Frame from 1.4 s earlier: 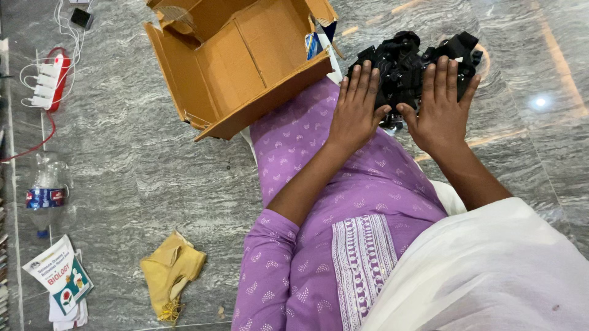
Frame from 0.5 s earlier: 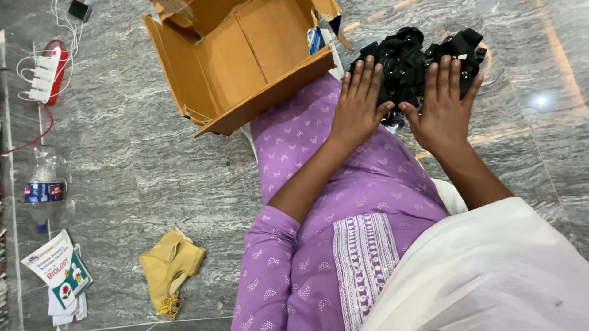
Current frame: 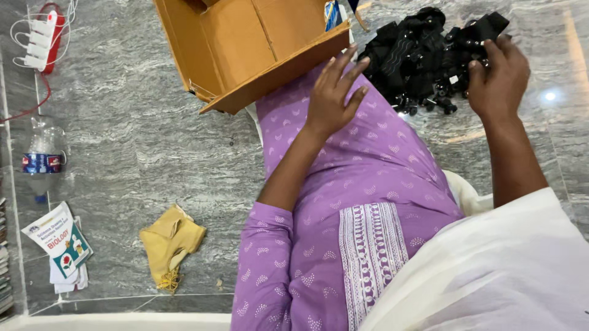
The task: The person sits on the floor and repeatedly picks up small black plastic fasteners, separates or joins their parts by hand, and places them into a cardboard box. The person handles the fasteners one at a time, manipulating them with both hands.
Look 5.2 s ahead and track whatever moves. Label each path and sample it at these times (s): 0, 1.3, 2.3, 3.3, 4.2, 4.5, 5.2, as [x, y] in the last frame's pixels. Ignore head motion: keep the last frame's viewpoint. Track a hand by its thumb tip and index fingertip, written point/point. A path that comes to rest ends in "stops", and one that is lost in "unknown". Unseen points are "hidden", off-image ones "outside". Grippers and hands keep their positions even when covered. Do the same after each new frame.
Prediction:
black plastic fastener set with white label: hidden [423, 98] [409, 103] [406, 109] [400, 100] [396, 98] [398, 79]
left hand: [368, 87]/[368, 59] [409, 98]/[411, 79] [390, 109]/[394, 93] [400, 111]/[406, 109] [395, 103]/[400, 97] [391, 101]/[398, 97] [395, 85]/[399, 81]
right hand: [477, 67]/[488, 48] [439, 97]/[432, 95] [427, 110]/[430, 95] [412, 117]/[416, 108] [405, 109]/[415, 100] [399, 106]/[411, 97] [411, 86]/[415, 77]

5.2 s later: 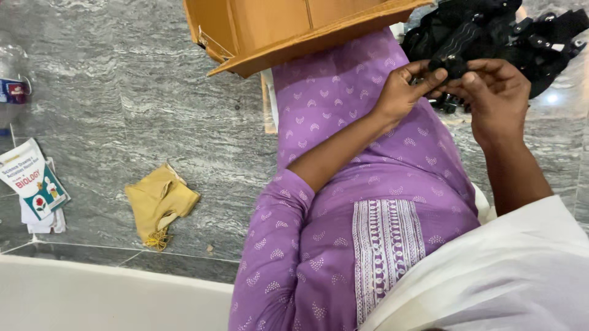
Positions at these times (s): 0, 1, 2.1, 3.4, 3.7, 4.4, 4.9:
open cardboard box: [296, 25] [312, 21] [308, 43] hidden [299, 46] stops
black plastic fastener set with white label: [448, 67] [419, 80] [469, 80] hidden [449, 76] [451, 84] [447, 81]
left hand: [441, 74]/[445, 68] [412, 91]/[415, 92] [465, 80]/[465, 78] [442, 84]/[446, 83] [442, 81]/[448, 80] [443, 85]/[448, 85] [443, 87]/[446, 81]
right hand: [465, 79]/[472, 69] [409, 38]/[415, 2] [490, 84]/[490, 83] unknown

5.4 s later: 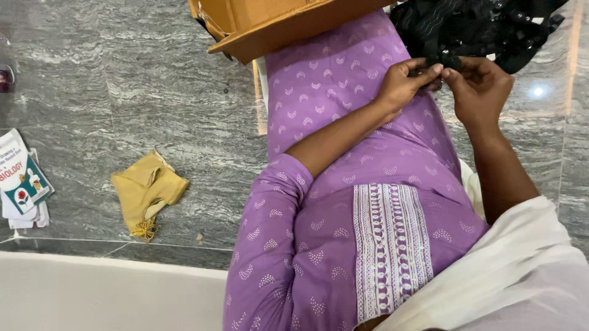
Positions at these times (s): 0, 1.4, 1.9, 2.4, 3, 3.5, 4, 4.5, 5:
black plastic fastener set with white label: [443, 63] [437, 71] [434, 71] [437, 64] [438, 70] [442, 75] stops
left hand: [437, 69]/[439, 69] [434, 76]/[437, 54] [429, 74]/[431, 61] [430, 71]/[431, 53] [371, 39]/[405, 22] [438, 74]/[436, 29] [425, 78]/[426, 66] [426, 81]/[425, 74] [423, 76]/[428, 70]
right hand: [447, 70]/[454, 62] [445, 75]/[452, 65] [453, 74]/[451, 64] [454, 67]/[448, 64] [463, 60]/[446, 64] [444, 73]/[445, 63] [451, 67]/[444, 69] [446, 71]/[445, 83] [434, 80]/[440, 85]

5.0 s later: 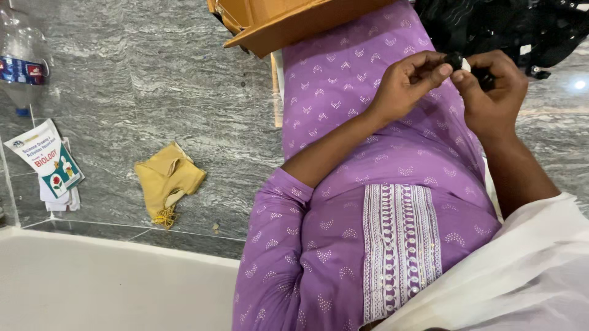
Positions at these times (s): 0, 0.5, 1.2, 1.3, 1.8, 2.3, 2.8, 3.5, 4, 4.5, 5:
open cardboard box: [302, 14] [302, 14] [322, 13] [319, 11] [328, 16] outside outside outside outside stops
black plastic fastener set with white label: [463, 67] [460, 66] hidden hidden hidden hidden outside stops
left hand: [445, 70]/[451, 62] [446, 72]/[449, 55] [339, 31]/outside [331, 44]/outside [291, 22]/outside [255, 140]/[226, 137] [274, 173]/[252, 173] [344, 28]/outside [441, 79]/[443, 51] [421, 60]/[423, 45] [418, 61]/[422, 49]
right hand: [457, 73]/[464, 79] [455, 71]/[464, 71] [455, 20]/[462, 19] [449, 24]/[456, 24] [478, 35]/[480, 34] [516, 149]/[558, 142] [505, 135]/[547, 132] [502, 57]/[511, 46] [465, 41]/[484, 14] [496, 64]/[505, 57] [493, 45]/[511, 31]

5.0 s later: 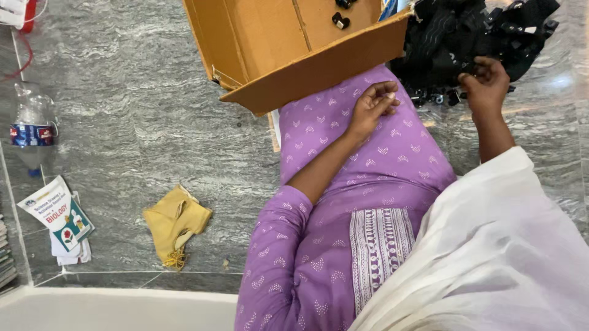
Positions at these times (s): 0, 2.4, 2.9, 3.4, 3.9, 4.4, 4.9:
small black plastic fastener: hidden outside [574, 70] [531, 74] [479, 79] [433, 94] [432, 99]
left hand: [392, 96]/[394, 85] [395, 88]/[397, 77] outside/[549, 316] [515, 320]/[573, 302] [424, 92]/[427, 67] [420, 98]/[425, 86] [417, 98]/[424, 88]
right hand: [458, 75]/[471, 62] [576, 97]/outside [573, 75]/[577, 68] [573, 12]/[576, 5] [470, 85]/[482, 79] [446, 99]/[447, 93] [443, 102]/[445, 98]

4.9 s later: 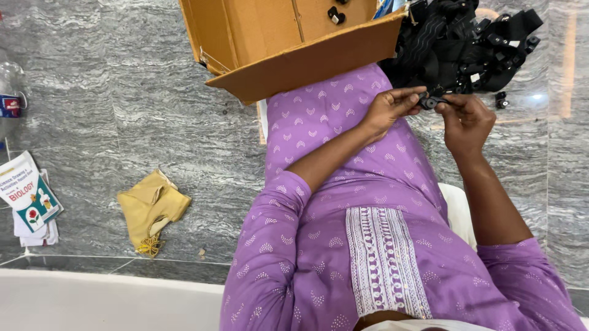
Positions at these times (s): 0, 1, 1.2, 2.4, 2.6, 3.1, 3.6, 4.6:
left hand: [416, 98]/[423, 89] [419, 104]/[426, 87] [422, 107]/[429, 96] [416, 98]/[424, 89] [415, 99]/[425, 93] [414, 99]/[426, 103] [407, 91]/[418, 90] [424, 111]/[426, 93]
right hand: [442, 103]/[445, 100] [437, 105]/[436, 101] [446, 95]/[440, 96] [432, 104]/[436, 101] [430, 101]/[437, 104] [442, 85]/[436, 106] [418, 99]/[434, 105] [445, 95]/[435, 114]

